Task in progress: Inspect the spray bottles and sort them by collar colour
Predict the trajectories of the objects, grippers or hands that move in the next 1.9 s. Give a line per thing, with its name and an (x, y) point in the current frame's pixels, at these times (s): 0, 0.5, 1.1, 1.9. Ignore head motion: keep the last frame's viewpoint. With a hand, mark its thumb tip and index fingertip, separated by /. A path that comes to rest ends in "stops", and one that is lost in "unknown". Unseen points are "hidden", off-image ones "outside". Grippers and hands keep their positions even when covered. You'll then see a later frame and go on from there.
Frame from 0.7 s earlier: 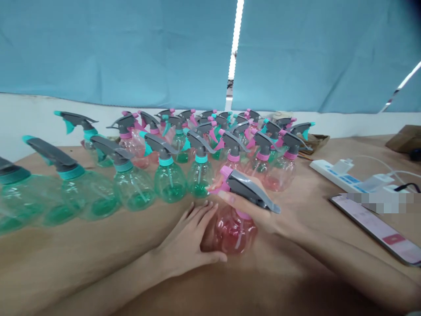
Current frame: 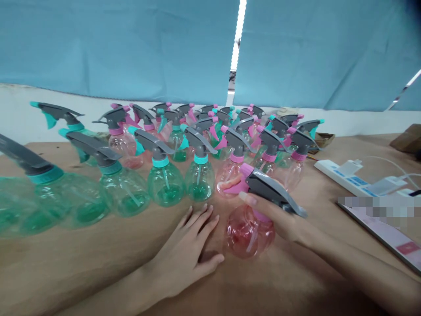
right hand: (238, 199)/(238, 197) (239, 199)/(228, 184) (239, 200)/(230, 186) (245, 192)/(262, 204)

